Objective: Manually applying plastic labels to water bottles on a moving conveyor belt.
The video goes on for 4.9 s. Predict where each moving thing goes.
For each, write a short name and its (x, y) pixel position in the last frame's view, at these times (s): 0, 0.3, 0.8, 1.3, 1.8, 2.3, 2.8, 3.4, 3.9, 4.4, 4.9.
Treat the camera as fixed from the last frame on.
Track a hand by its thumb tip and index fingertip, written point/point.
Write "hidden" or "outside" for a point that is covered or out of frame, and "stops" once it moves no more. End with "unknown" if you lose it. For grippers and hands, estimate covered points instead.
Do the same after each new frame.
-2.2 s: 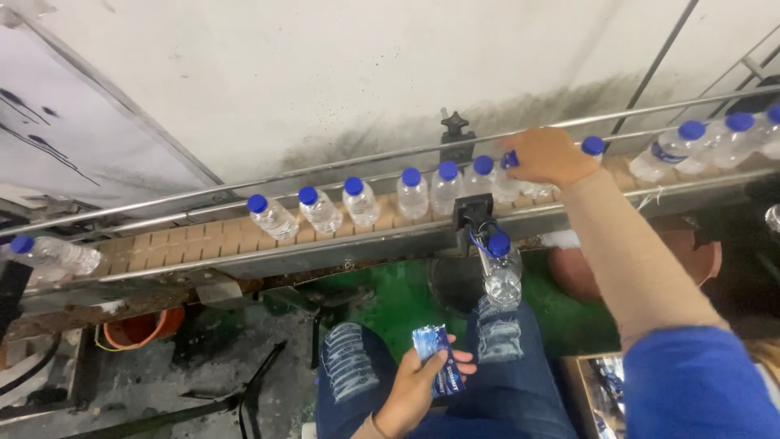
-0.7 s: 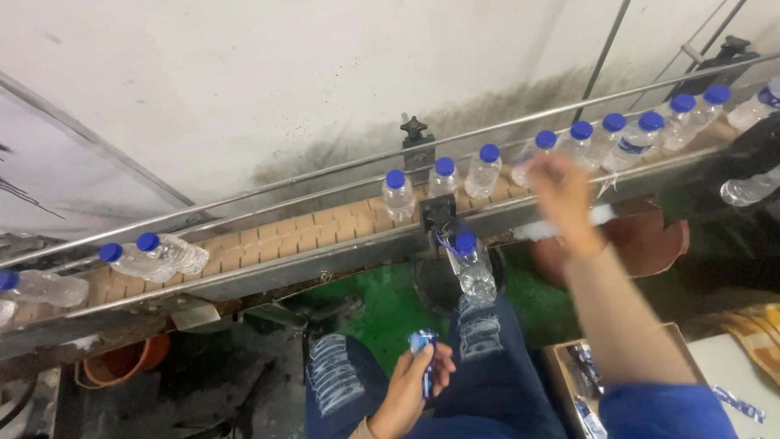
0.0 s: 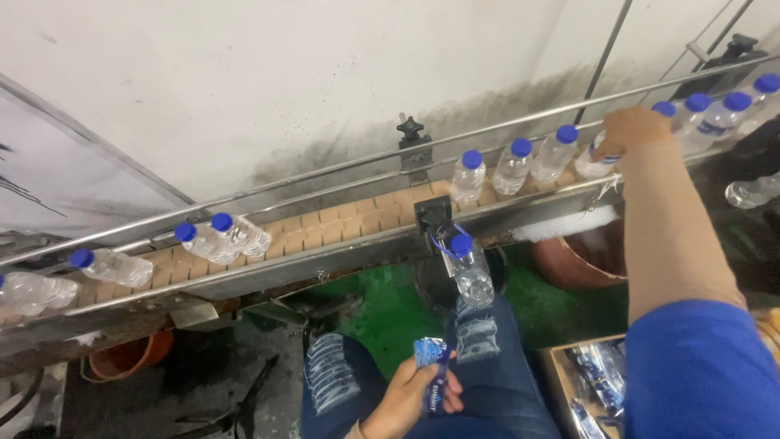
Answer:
stack of blue plastic labels: (433, 368) (425, 360) (380, 349) (428, 394) (421, 386) (386, 359) (359, 357) (385, 365) (390, 363) (393, 365) (419, 370)
blue label sleeve: (602, 151) (627, 145) (688, 130) hidden hidden hidden hidden hidden hidden hidden hidden
blue label sleeve: hidden hidden (409, 330) (337, 191) (398, 186) (512, 176) (512, 176) (512, 176) (512, 176) (512, 176) hidden
blue label sleeve: hidden hidden hidden hidden hidden hidden (377, 354) (360, 184) (426, 188) (486, 193) (529, 175)
left hand: (437, 362)/(454, 359) (442, 355)/(444, 362) (402, 339)/(398, 344) (442, 401)/(448, 417) (429, 381)/(445, 371) (398, 350)/(405, 359) (368, 349)/(375, 343) (392, 349)/(409, 368) (400, 349)/(414, 366) (403, 359)/(415, 356) (425, 361)/(434, 359)
right hand: (593, 159)/(610, 136) (589, 130)/(616, 106) (419, 349)/(424, 343) (364, 192)/(363, 190) (418, 192)/(430, 189) (391, 248)/(393, 243) (380, 360)/(386, 355) (360, 189)/(359, 169) (425, 198)/(429, 178) (464, 200)/(493, 185) (398, 213)/(396, 210)

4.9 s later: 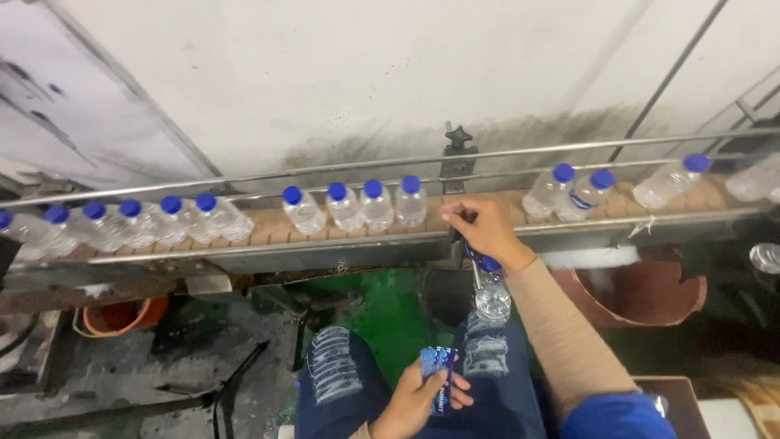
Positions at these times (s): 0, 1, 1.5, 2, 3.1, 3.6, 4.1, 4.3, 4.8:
stack of blue plastic labels: (438, 373) (404, 394) (358, 401) (341, 384) (371, 383) (340, 356) (386, 366) (388, 367) (357, 353)
blue label sleeve: hidden hidden hidden hidden (403, 203) (527, 211) stops
blue label sleeve: hidden hidden hidden hidden hidden (320, 364) (418, 184) (442, 198) (618, 210)
left hand: (445, 366)/(454, 366) (417, 391)/(418, 400) (369, 395)/(372, 401) (355, 375)/(360, 377) (382, 376)/(393, 379) (360, 344)/(361, 345) (388, 354)/(404, 341) (399, 358)/(409, 358) (381, 341)/(376, 348)
right hand: (442, 216)/(440, 212) (453, 207)/(453, 205) (454, 210)/(454, 209) (391, 297)/(392, 285) (416, 216)/(404, 193) (353, 358)/(352, 345) (424, 187)/(430, 175) (458, 201)/(451, 189) (378, 360)/(373, 337)

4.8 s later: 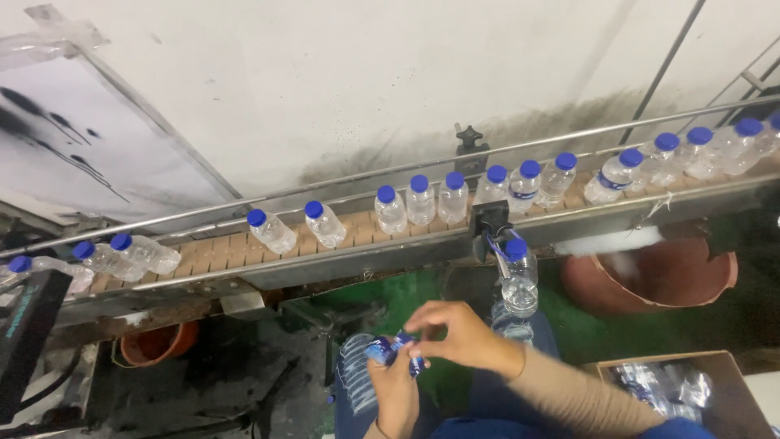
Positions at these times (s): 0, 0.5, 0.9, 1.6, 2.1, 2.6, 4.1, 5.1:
stack of blue plastic labels: (388, 352) (436, 361) (447, 361) (454, 343) (477, 358) (452, 341) (487, 356) (468, 345)
blue label sleeve: (407, 341) (515, 168) (542, 187) outside outside outside hidden hidden
blue label sleeve: hidden hidden hidden (528, 251) (610, 164) (694, 159) hidden hidden
blue label sleeve: hidden hidden hidden hidden hidden hidden (697, 162) (749, 147)
left hand: (410, 340)/(405, 347) (440, 347)/(454, 338) (459, 350)/(467, 355) (450, 327)/(472, 330) (493, 346)/(497, 354) (467, 332)/(467, 339) (503, 349)/(508, 357) (485, 337)/(486, 343)
right hand: (410, 354)/(402, 332) (505, 169)/(508, 167) (543, 195)/(541, 182) (514, 251)/(511, 260) (615, 174)/(601, 148) (500, 313)/(484, 274) (691, 164)/(706, 164) (578, 221)/(585, 173)

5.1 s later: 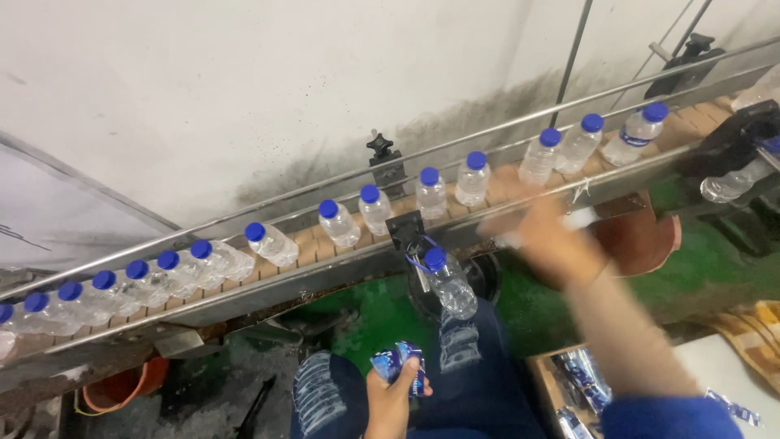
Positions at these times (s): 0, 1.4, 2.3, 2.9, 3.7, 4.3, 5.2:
stack of blue plastic labels: (400, 367) (404, 371) (408, 379) (388, 365) (393, 374) (401, 374) (419, 375)
blue label sleeve: hidden hidden (493, 163) (600, 150) (600, 150) (600, 150) hidden
blue label sleeve: hidden hidden hidden hidden (453, 192) (533, 151) hidden
left hand: (415, 356)/(419, 361) (415, 364)/(421, 373) (416, 368)/(428, 359) (404, 357)/(404, 366) (393, 365)/(410, 350) (409, 361)/(418, 365) (427, 365)/(435, 363)
right hand: (485, 229)/(491, 175) (526, 155)/(545, 112) (505, 164)/(508, 125) (438, 221)/(448, 230) (468, 192)/(460, 193) (548, 150)/(550, 145) (609, 158)/(630, 121)

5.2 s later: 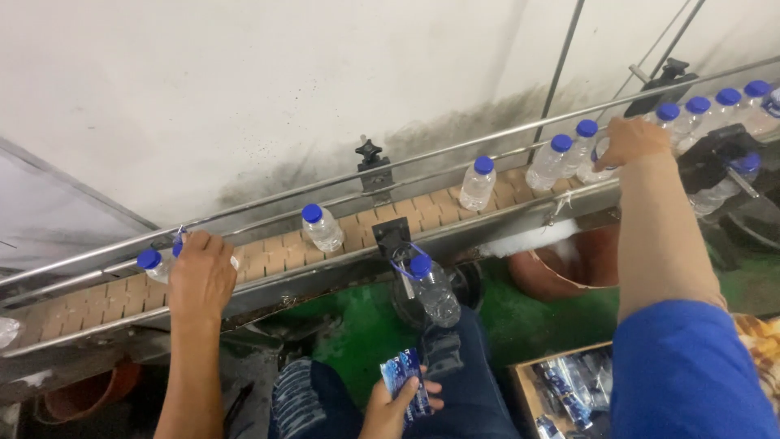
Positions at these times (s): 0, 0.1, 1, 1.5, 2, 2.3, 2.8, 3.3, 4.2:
stack of blue plastic labels: (406, 382) (405, 382) (456, 373) (459, 369) (410, 377) (386, 397) (374, 394) (363, 372) (352, 383)
blue label sleeve: (598, 155) (611, 151) outside outside outside outside outside hidden hidden
blue label sleeve: hidden hidden (625, 147) (648, 150) (768, 135) (768, 135) (768, 135) (768, 135) hidden
blue label sleeve: (180, 238) (180, 238) (180, 238) (180, 238) (180, 238) (454, 189) (497, 185) (764, 130) (764, 130)
left hand: (415, 372)/(423, 370) (416, 373)/(425, 377) (460, 368)/(480, 360) (464, 362)/(483, 360) (416, 368)/(432, 371) (391, 387)/(405, 389) (378, 386)/(393, 386) (375, 365)/(384, 371) (356, 372)/(377, 358)
right hand: (594, 172)/(614, 138) (602, 168)/(628, 137) (604, 154)/(596, 149) (633, 162)/(636, 134) (496, 185)/(488, 159) (447, 199)/(435, 178) (503, 193)/(502, 169) (401, 297)/(400, 266) (371, 202)/(381, 196)

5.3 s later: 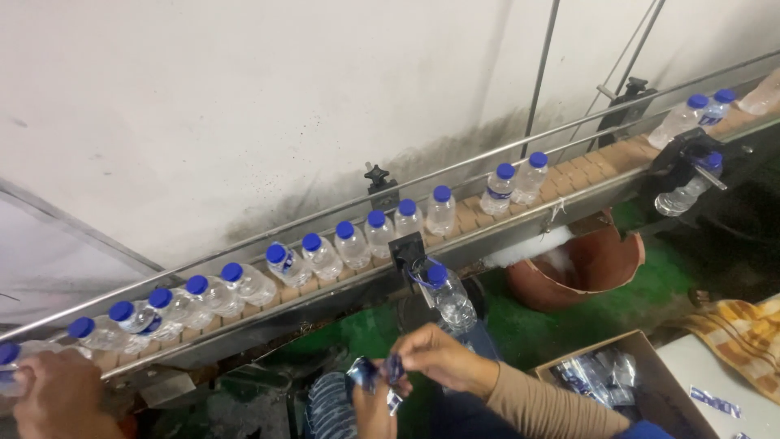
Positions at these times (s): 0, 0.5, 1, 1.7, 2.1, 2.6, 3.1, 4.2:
stack of blue plastic labels: (368, 378) (402, 391) (392, 388) (405, 391) (381, 387) (395, 392) (411, 393) (414, 393)
blue label sleeve: (394, 366) (446, 198) (490, 189) (580, 171) (580, 171) (580, 171) (580, 171) hidden
blue label sleeve: hidden hidden hidden (445, 213) (481, 204) stops
blue label sleeve: hidden hidden hidden hidden hidden (429, 234) (481, 191) (588, 170)
left hand: (387, 365)/(393, 362) (410, 378)/(418, 371) (403, 376)/(407, 383) (417, 380)/(421, 389) (391, 371)/(381, 375) (393, 381)/(409, 368) (418, 382)/(427, 369) (427, 384)/(436, 408)
right hand: (403, 366)/(397, 371) (448, 203)/(429, 174) (454, 188)/(454, 159) (437, 219)/(448, 200) (394, 326)/(394, 314) (426, 230)/(426, 237) (489, 196)/(482, 186) (472, 197)/(467, 189)

